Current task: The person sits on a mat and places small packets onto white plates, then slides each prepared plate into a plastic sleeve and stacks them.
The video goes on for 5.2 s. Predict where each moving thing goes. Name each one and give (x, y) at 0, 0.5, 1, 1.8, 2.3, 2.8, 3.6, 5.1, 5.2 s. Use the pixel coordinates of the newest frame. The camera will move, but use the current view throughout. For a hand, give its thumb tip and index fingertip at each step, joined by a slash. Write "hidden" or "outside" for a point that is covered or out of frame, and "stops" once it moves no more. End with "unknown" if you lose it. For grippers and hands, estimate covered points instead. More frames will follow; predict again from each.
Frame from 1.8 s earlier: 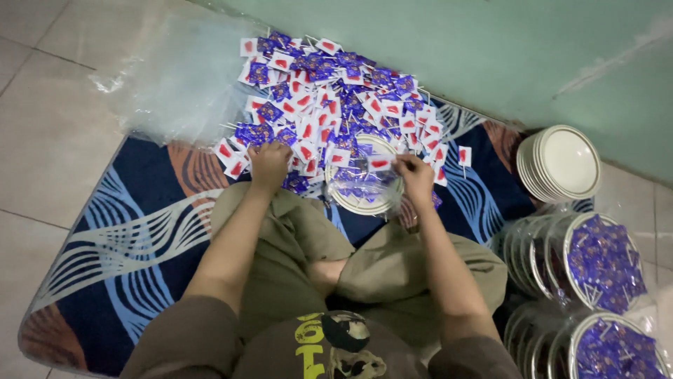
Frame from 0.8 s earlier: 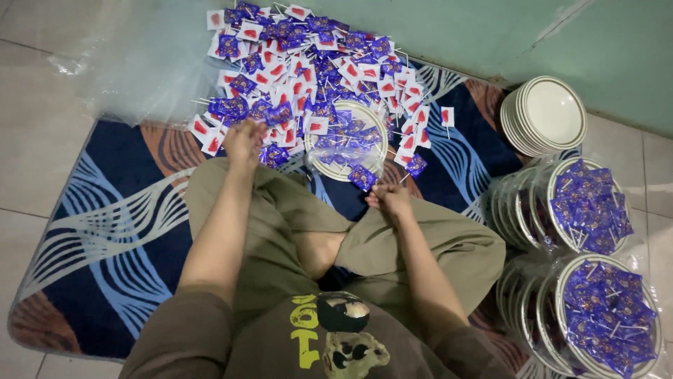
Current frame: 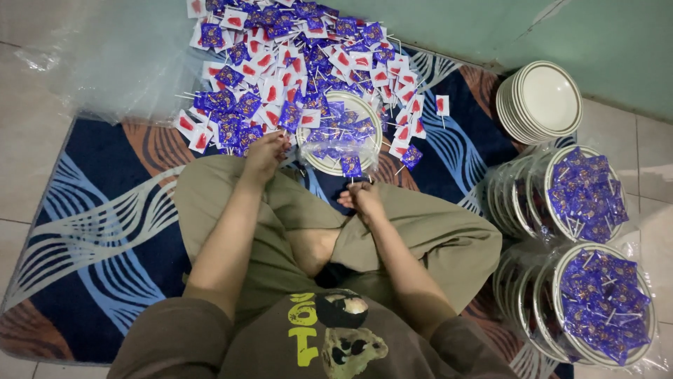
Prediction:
purple and white lollipop packet: (351, 164) (338, 142) hidden hidden hidden hidden hidden hidden hidden
purple and white lollipop packet: (289, 116) (284, 111) (318, 137) (346, 166) (348, 162) (350, 160) (336, 136) hidden hidden
purple and white lollipop packet: hidden hidden hidden hidden hidden hidden (280, 113) (334, 164) (338, 161)
left hand: (282, 139)/(282, 130) (285, 136)/(286, 129) (300, 145)/(302, 143) (290, 153)/(285, 138) (288, 149)/(285, 140) (284, 144)/(285, 138) (285, 133)/(287, 129) (294, 136)/(299, 115) (292, 135)/(295, 114)
right hand: (350, 186)/(348, 186) (346, 147)/(344, 152) (336, 151)/(332, 154) (353, 176)/(353, 172) (350, 183)/(349, 184) (353, 179)/(353, 181) (338, 142)/(337, 142) (336, 190)/(334, 184) (338, 187)/(337, 183)

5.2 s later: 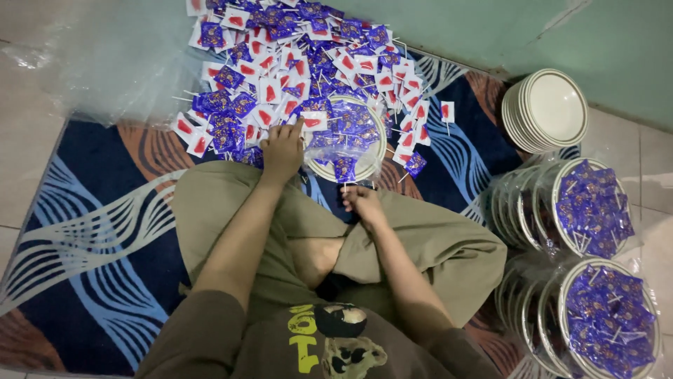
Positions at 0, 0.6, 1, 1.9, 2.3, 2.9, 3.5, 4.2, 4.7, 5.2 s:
purple and white lollipop packet: (344, 168) (350, 162) (360, 163) hidden hidden hidden hidden hidden hidden hidden
purple and white lollipop packet: hidden hidden hidden (301, 160) (319, 178) (357, 168) (363, 160) hidden hidden hidden
purple and white lollipop packet: hidden hidden hidden hidden hidden hidden (291, 137) (335, 180) (335, 161) (338, 155)
left hand: (299, 142)/(302, 121) (299, 143)/(298, 144) (300, 146)/(300, 140) (312, 159)/(316, 141) (298, 153)/(302, 142) (295, 144)/(298, 128) (277, 133)/(277, 133) (294, 133)/(294, 125) (302, 121)/(308, 117) (301, 124)/(301, 120)
right hand: (344, 195)/(342, 190) (347, 184)/(347, 179) (359, 178)/(356, 173) (356, 171)/(350, 151) (342, 188)/(340, 187) (353, 188)/(349, 187) (369, 175)/(365, 179) (348, 187)/(345, 188) (347, 172)/(347, 174) (346, 174)/(347, 167)

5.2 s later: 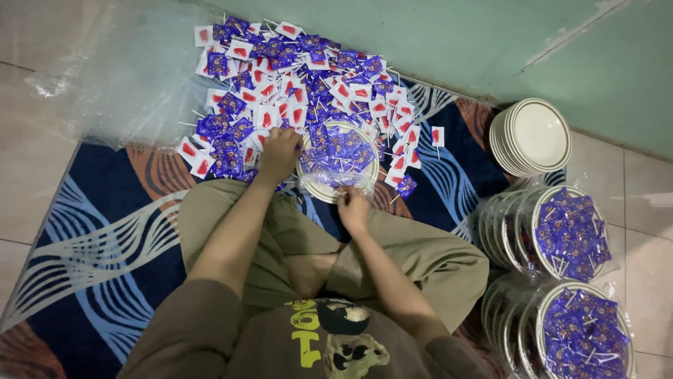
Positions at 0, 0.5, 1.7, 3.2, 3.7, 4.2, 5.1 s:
purple and white lollipop packet: hidden (302, 173) (335, 168) hidden hidden hidden hidden
purple and white lollipop packet: hidden hidden hidden (328, 202) (339, 175) (341, 177) hidden
left hand: (300, 149)/(300, 146) (301, 165)/(293, 164) (308, 145)/(319, 134) (295, 167)/(295, 160) (279, 162)/(280, 147) (288, 157)/(285, 155) (307, 179)/(306, 169)
right hand: (341, 196)/(342, 190) (319, 196)/(316, 188) (331, 180)/(330, 184) (338, 214)/(333, 219) (338, 195)/(335, 185) (343, 188)/(339, 194) (306, 191)/(302, 196)

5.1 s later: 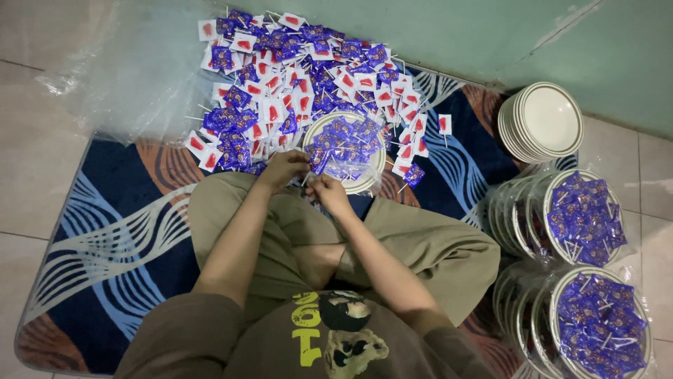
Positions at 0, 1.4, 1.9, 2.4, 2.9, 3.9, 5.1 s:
purple and white lollipop packet: (318, 160) (345, 183) (351, 187) (367, 189) (361, 165) hidden hidden
purple and white lollipop packet: hidden hidden (287, 129) (288, 127) (303, 147) (311, 162) (342, 171)
left hand: (312, 168)/(311, 159) (290, 160)/(287, 157) (276, 143)/(269, 143) (278, 151)/(282, 135) (294, 161)/(296, 149) (305, 166)/(303, 158) (288, 167)/(289, 164)
right hand: (311, 180)/(308, 185) (352, 200)/(346, 202) (350, 206)/(348, 208) (360, 206)/(356, 206) (364, 172)/(360, 181) (308, 181)/(312, 180) (342, 192)/(338, 192)

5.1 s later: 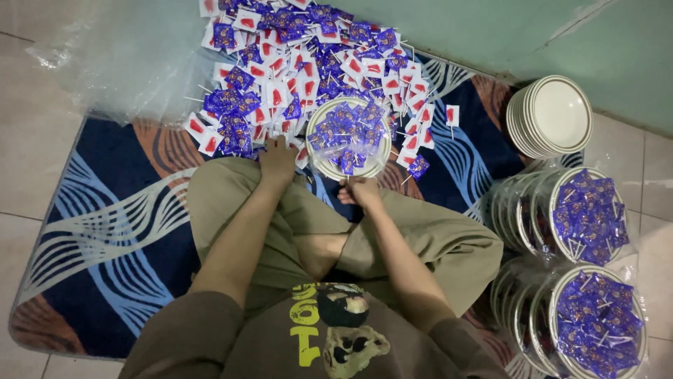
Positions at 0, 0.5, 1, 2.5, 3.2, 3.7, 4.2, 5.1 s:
purple and white lollipop packet: hidden hidden (302, 158) (362, 162) hidden hidden hidden hidden
purple and white lollipop packet: hidden hidden hidden hidden (329, 152) (345, 172) (356, 176) (345, 165)
left hand: (291, 155)/(292, 153) (300, 151)/(295, 143) (308, 144)/(306, 139) (289, 158)/(290, 161) (313, 155)/(315, 154) (312, 154)/(314, 156) (286, 151)/(281, 151) (277, 129)/(275, 131)
right hand: (346, 183)/(341, 183) (341, 180)/(342, 183) (340, 179)/(335, 183) (359, 171)/(357, 174) (333, 172)/(339, 161) (343, 176)/(344, 174) (354, 191)/(365, 175) (346, 178)/(347, 179)

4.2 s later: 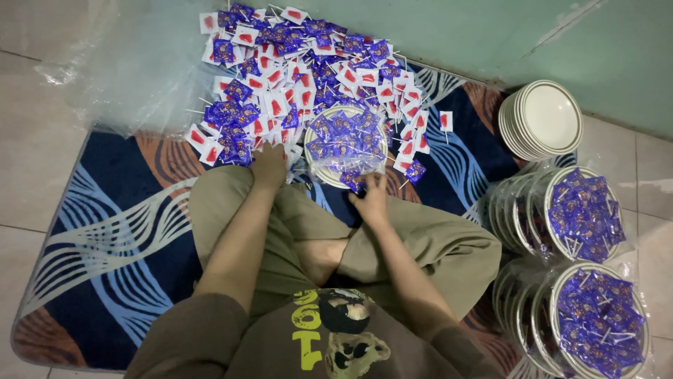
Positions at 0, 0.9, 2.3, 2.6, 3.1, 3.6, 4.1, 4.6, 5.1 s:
purple and white lollipop packet: (352, 181) (341, 171) hidden hidden hidden hidden hidden hidden hidden
purple and white lollipop packet: hidden (289, 139) (308, 164) (339, 186) (340, 161) (343, 160) hidden hidden hidden
purple and white lollipop packet: hidden hidden hidden hidden hidden hidden hidden (291, 153) (312, 187)
left hand: (284, 159)/(279, 159) (274, 138)/(272, 139) (304, 157)/(301, 151) (272, 142)/(266, 132) (268, 145)/(265, 138) (262, 142)/(264, 131) (271, 140)/(274, 135) (287, 153)/(284, 144) (294, 162)/(296, 146)
right hand: (351, 195)/(361, 179) (343, 183)/(345, 184) (313, 184)/(312, 191) (345, 207)/(343, 213) (336, 182)/(339, 188) (342, 173)/(341, 179) (350, 181)/(356, 178) (354, 183)/(351, 178) (334, 193)/(331, 193)

